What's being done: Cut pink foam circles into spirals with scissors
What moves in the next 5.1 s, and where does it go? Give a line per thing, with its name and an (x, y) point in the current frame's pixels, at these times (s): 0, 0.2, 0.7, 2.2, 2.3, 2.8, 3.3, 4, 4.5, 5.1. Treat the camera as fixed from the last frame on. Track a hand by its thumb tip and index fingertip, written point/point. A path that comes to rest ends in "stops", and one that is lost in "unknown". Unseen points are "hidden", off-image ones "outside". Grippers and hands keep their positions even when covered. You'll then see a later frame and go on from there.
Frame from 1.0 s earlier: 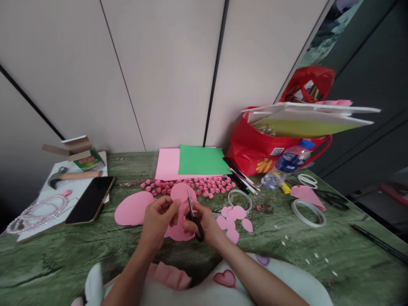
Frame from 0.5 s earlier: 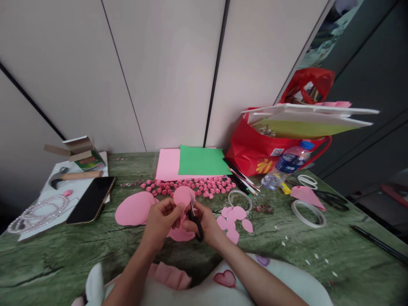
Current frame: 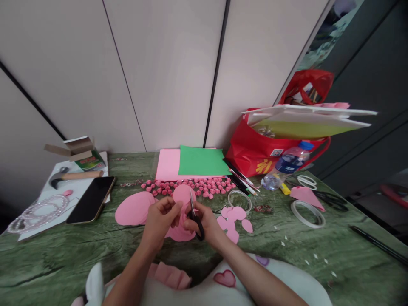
left hand: (184, 203)/(179, 211) (182, 202)/(178, 210) (177, 198)/(175, 205) (184, 203)/(179, 211) (183, 203)/(179, 210) (183, 202)/(179, 213) (186, 205)/(184, 213) (182, 202)/(178, 210) (182, 200)/(179, 208) (187, 205)/(185, 213)

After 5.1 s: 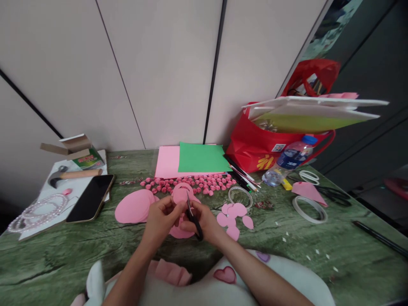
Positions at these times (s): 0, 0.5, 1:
left hand: (186, 203)/(183, 211) (183, 201)/(180, 209) (180, 199)/(177, 204)

